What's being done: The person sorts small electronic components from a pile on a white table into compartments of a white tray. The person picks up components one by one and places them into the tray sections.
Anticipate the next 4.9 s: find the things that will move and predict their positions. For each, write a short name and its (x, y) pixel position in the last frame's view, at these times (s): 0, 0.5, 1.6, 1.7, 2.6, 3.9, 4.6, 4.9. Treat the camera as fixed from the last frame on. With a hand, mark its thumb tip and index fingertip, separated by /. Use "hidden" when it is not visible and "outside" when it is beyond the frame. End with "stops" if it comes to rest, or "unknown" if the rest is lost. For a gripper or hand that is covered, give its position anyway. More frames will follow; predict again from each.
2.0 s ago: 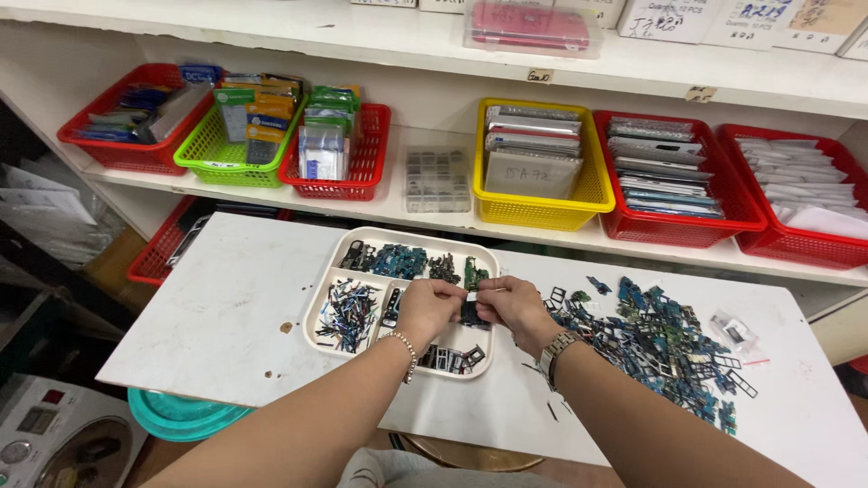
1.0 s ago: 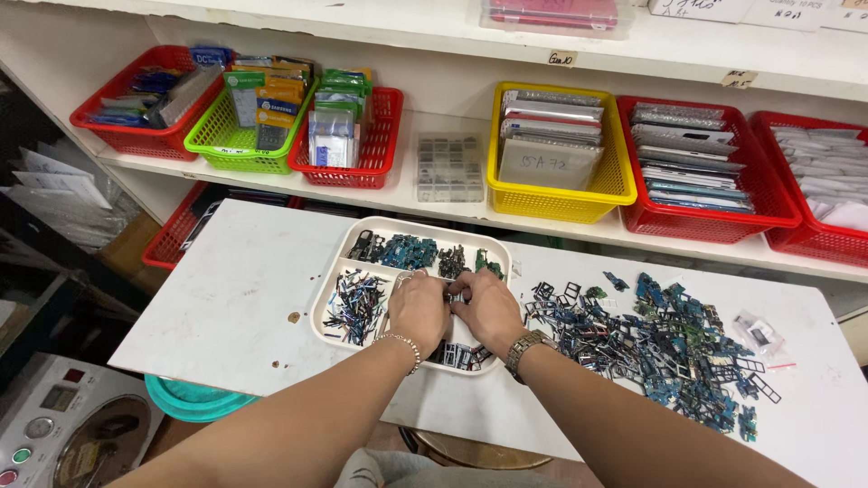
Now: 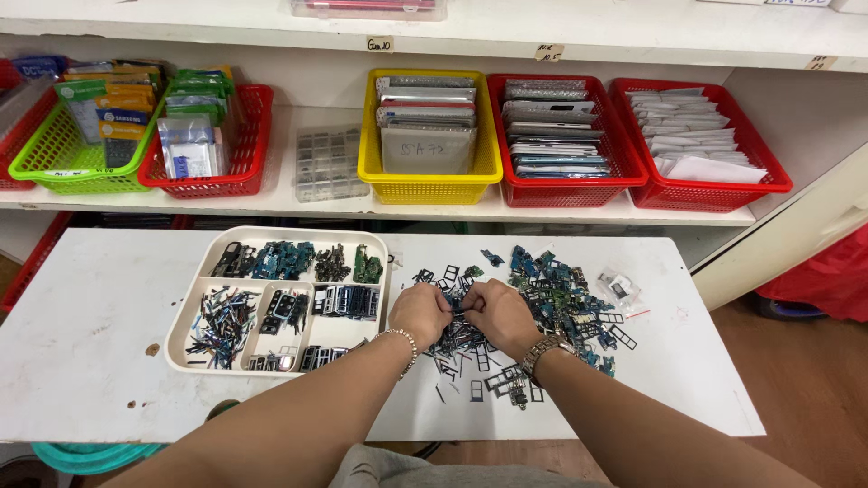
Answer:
small black SIM tray: (456, 306) (444, 282) (321, 299) (321, 300) hidden hidden hidden hidden
small dark SIM tray: hidden hidden hidden hidden (452, 322) (478, 298) (366, 285) (280, 298)
left hand: (448, 318)/(445, 315) (439, 280)/(442, 281) (311, 316)/(312, 299) (315, 312)/(313, 298) (444, 335)/(443, 316) (465, 294)/(469, 298) (357, 284)/(361, 290) (240, 313)/(243, 319)
right hand: (468, 317)/(469, 307) (454, 279)/(452, 281) (329, 301)/(333, 300) (328, 303)/(334, 302) (462, 337)/(464, 317) (490, 292)/(481, 299) (373, 280)/(372, 286) (288, 293)/(286, 290)

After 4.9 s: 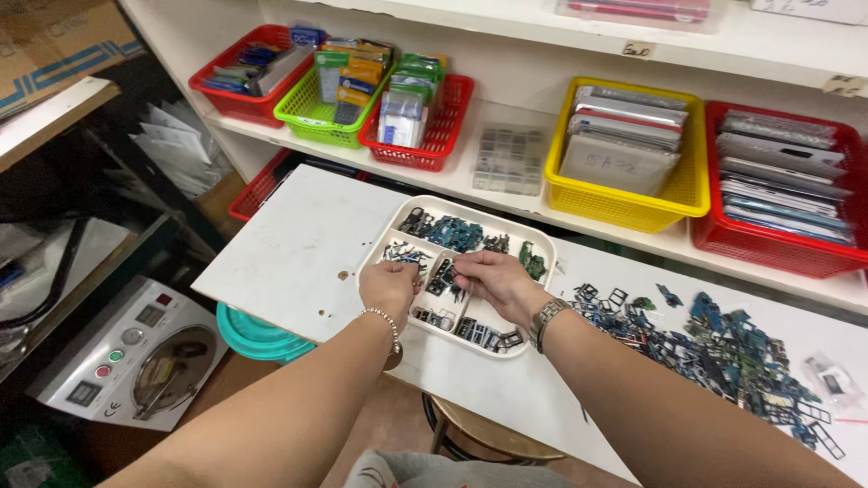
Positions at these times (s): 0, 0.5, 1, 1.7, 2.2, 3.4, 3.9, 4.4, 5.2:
small dark SIM tray: (452, 267) (443, 267) (510, 284) hidden hidden hidden hidden hidden hidden
small dark SIM tray: hidden hidden hidden hidden (633, 385) (531, 296) (534, 284) hidden hidden
left hand: (415, 269)/(415, 275) (434, 265)/(433, 265) (505, 289)/(504, 285) (559, 298)/(554, 296) (599, 354)/(598, 349) (518, 288)/(513, 288) (527, 286)/(518, 277) (578, 283)/(580, 279) (587, 288)/(594, 286)
right hand: (460, 265)/(457, 261) (451, 266)/(451, 266) (513, 292)/(515, 290) (573, 301)/(576, 303) (636, 391)/(658, 398) (543, 307)/(539, 297) (546, 307)/(546, 295) (623, 300)/(632, 289) (630, 303)/(634, 303)

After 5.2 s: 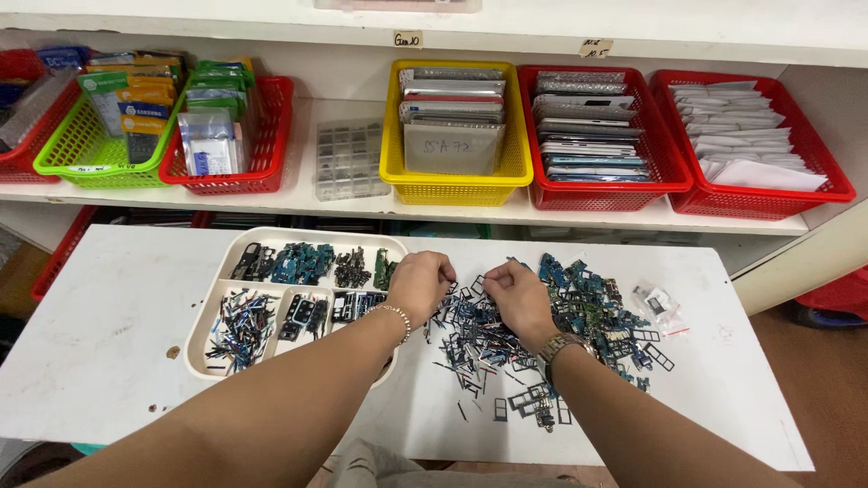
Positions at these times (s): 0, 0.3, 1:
small black SIM tray: (479, 283) (455, 286) (325, 310)
left hand: (445, 284)/(451, 280) (446, 276)/(450, 276) (313, 296)/(317, 302)
right hand: (487, 286)/(492, 284) (468, 286)/(463, 283) (335, 321)/(338, 319)

